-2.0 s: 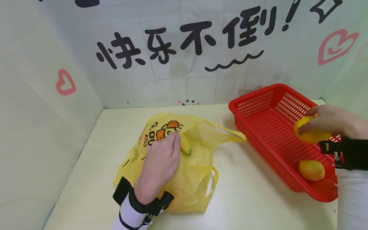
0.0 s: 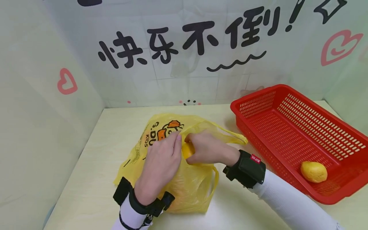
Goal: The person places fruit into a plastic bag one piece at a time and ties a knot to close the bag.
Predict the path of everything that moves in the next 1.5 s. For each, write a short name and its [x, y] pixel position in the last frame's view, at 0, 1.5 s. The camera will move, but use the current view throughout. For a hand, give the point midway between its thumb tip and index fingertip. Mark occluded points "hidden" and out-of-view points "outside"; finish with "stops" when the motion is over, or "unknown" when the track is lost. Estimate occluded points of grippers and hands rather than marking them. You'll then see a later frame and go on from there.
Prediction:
right hand: [184, 150] [176, 151]

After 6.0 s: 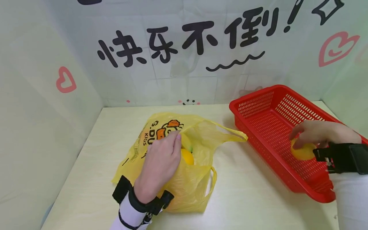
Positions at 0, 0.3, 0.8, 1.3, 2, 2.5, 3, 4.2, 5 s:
yellow lemon: hidden [290, 132] [259, 130] [221, 141] [193, 141] hidden hidden [185, 142] [185, 142]

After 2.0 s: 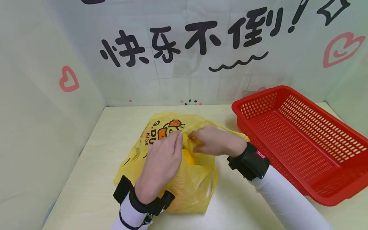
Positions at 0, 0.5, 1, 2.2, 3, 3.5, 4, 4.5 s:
yellow plastic bag: [180, 164] [180, 164] [180, 164] [179, 163] [180, 160] [179, 158] [170, 160] [168, 161]
yellow lemon: [195, 142] hidden hidden [187, 142] stops
left hand: [182, 136] [181, 136] [182, 134] [182, 136] [183, 136] [185, 137] [215, 198] [202, 195]
right hand: [188, 143] [177, 134] unknown

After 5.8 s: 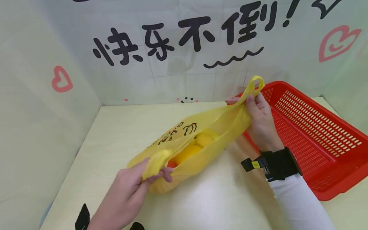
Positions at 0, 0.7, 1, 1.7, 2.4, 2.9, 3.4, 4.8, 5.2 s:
yellow plastic bag: [193, 148] [205, 155] [206, 160] [200, 161] [206, 160] [210, 158] [209, 166] [205, 168] [205, 171]
left hand: [164, 170] [153, 121] [154, 120] [151, 120] [171, 130] [175, 138] [171, 130] [197, 138] [206, 142]
right hand: [239, 93] [258, 87] [244, 113] [217, 144] [248, 116] [242, 115] [242, 116] [215, 120] [205, 127]

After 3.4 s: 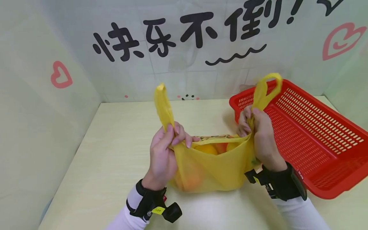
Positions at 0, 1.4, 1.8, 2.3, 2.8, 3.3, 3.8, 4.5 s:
left hand: [173, 127] [199, 136] [208, 140] [208, 140] [211, 127] [208, 130] [204, 131] [204, 129]
right hand: [245, 114] [217, 118] [207, 126] [204, 136] [204, 130] [209, 132] [204, 130] [206, 125]

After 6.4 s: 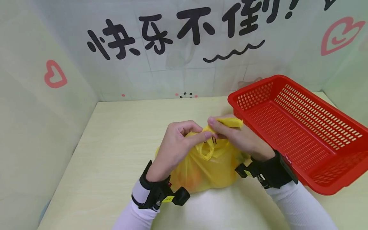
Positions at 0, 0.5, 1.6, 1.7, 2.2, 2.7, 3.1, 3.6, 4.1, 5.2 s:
left hand: [207, 135] [204, 144] [189, 121] [188, 119] [190, 120] [186, 117] [184, 116] [189, 116] [185, 118] [170, 125]
right hand: [208, 129] [205, 143] [201, 129] [200, 127] [196, 125] [193, 129] [202, 127] [216, 130] [221, 135] [239, 159]

